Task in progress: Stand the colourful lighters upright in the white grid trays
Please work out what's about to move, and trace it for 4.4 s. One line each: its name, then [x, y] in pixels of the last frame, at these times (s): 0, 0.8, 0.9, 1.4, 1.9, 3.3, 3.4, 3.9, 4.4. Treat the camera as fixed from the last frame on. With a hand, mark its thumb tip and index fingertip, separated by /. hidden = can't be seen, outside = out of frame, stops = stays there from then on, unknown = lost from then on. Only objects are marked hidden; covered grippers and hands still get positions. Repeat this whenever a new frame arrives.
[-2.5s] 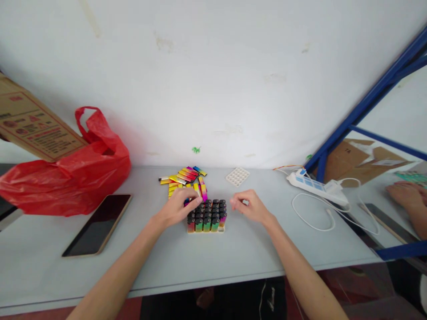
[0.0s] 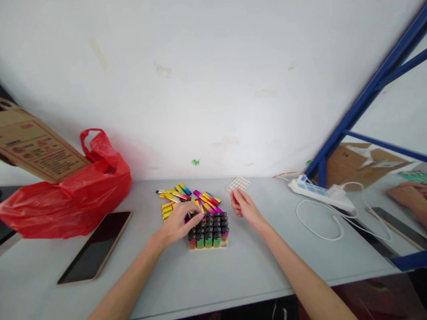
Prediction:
white grid tray full of lighters: [208, 232] [208, 232] [208, 232] [208, 232] [208, 232] [209, 231] [211, 232] [250, 202] [248, 194]
white grid tray: [239, 185] [239, 185] [239, 185] [239, 185] [239, 185] [243, 194] [250, 206] [274, 247] [232, 238]
red and gold lighter: [234, 199] [239, 208] [240, 207] [237, 203] [237, 243] [227, 239] [229, 241] [261, 207] [261, 198]
left hand: [203, 213]/[201, 220] [202, 211]/[200, 218] [202, 211]/[200, 218] [203, 211]/[200, 218] [204, 213]/[201, 220] [209, 246]/[210, 212] [212, 248]/[213, 216] [248, 211]/[247, 191] [231, 196]/[228, 181]
right hand: [232, 188]/[234, 200] [229, 203]/[238, 216] [230, 203]/[238, 216] [235, 201]/[233, 205] [238, 245]/[235, 242] [241, 205]/[239, 198] [246, 217]/[246, 210] [269, 265]/[270, 257] [219, 258]/[224, 243]

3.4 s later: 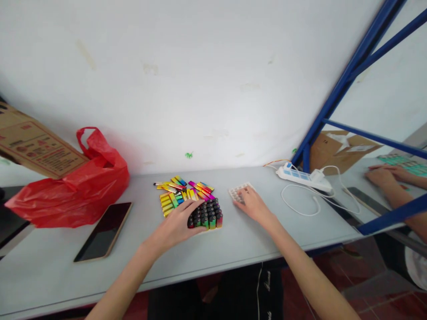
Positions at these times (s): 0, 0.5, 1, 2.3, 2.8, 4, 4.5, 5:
white grid tray full of lighters: [205, 215] [239, 188] [238, 182] stops
white grid tray: [241, 193] [261, 225] [225, 220] [206, 214] stops
red and gold lighter: [220, 220] [249, 193] [249, 185] stops
red and gold lighter: hidden hidden hidden [212, 182] [213, 190] [208, 193] [197, 201] [194, 207]
left hand: [205, 228]/[205, 201] [238, 197]/[237, 179] [221, 183]/[218, 171] [203, 229]/[201, 208] [196, 230]/[194, 209] [199, 232]/[195, 210] stops
right hand: [237, 202]/[237, 196] [255, 239]/[256, 232] [212, 236]/[217, 224] [211, 177]/[212, 179] [204, 186]/[211, 197] [201, 193]/[202, 199] [196, 200]/[197, 203] [192, 209]/[193, 210]

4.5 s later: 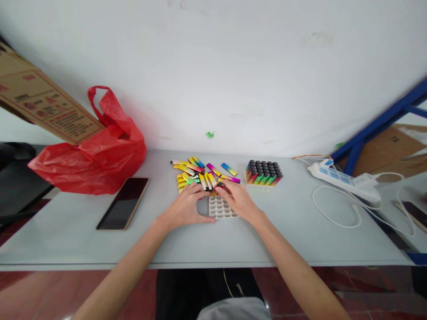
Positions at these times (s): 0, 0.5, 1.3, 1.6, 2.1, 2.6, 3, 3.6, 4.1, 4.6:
magenta and gold lighter: hidden hidden [225, 180] [241, 179] [233, 182] [236, 186] [235, 187] [233, 186] [223, 196] [212, 200]
left hand: [214, 222]/[213, 197] [214, 222]/[211, 199] [214, 222]/[210, 198] [213, 221]/[209, 198] [215, 220]/[208, 201] [214, 220]/[207, 201] [214, 219]/[206, 201] [214, 220]/[208, 198] [213, 226]/[210, 199] [212, 223]/[207, 205]
right hand: [217, 188]/[216, 191] [211, 197]/[211, 196] [227, 180]/[223, 179] [236, 174]/[232, 173] [229, 175]/[226, 184] [227, 181]/[234, 195] [225, 182]/[234, 195] [225, 182]/[229, 190] [217, 192]/[225, 201] [207, 202]/[217, 205]

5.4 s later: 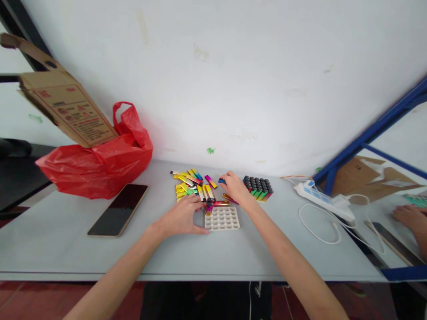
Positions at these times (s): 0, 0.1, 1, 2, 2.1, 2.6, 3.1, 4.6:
blue and gold lighter: [223, 181] [227, 179] [233, 193] [215, 205] stops
right hand: [221, 185]/[220, 182] [221, 180]/[220, 176] [231, 182]/[232, 200] [210, 207]/[216, 210] [209, 210]/[214, 211] [211, 208]/[220, 214] [227, 198]/[225, 193] [227, 189]/[229, 204]

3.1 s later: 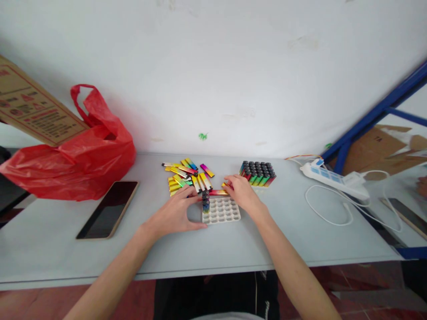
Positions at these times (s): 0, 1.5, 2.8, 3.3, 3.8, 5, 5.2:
magenta and gold lighter: [228, 186] [224, 188] [214, 206] [207, 205] stops
magenta and gold lighter: [207, 170] [207, 170] [207, 170] [207, 170] [207, 170] [227, 179] [229, 181]
left hand: [207, 227]/[202, 207] [207, 219]/[201, 200] [208, 219]/[203, 201] [207, 220]/[202, 203] [205, 227]/[201, 207] [199, 178]/[199, 185] [206, 174]/[202, 186]
right hand: [224, 186]/[222, 182] [221, 179]/[225, 195] [204, 211]/[206, 206] [201, 209]/[217, 210] [218, 174]/[215, 172] [225, 172]/[228, 187] [227, 170]/[231, 187]

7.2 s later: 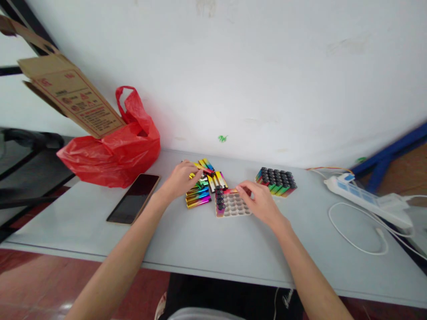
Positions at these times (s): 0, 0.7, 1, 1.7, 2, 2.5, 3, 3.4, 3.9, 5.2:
red and gold lighter: [206, 171] [208, 169] [228, 156] [241, 184] [243, 185] [244, 182] [229, 187] [227, 190] [225, 192] [225, 193]
left hand: [203, 172]/[201, 181] [192, 162]/[185, 175] [193, 164]/[184, 176] [212, 175]/[200, 185] [217, 177]/[209, 189] [225, 185]/[213, 198] [225, 185]/[217, 192] [222, 183]/[216, 192] [213, 180]/[206, 190] [224, 190]/[223, 196]
right hand: [238, 190]/[238, 197] [210, 174]/[209, 171] [232, 154]/[231, 153] [239, 177]/[245, 192] [242, 173]/[244, 192] [244, 170]/[233, 183] [229, 189]/[226, 186] [227, 192]/[221, 189] [228, 194]/[222, 192] [237, 190]/[236, 189]

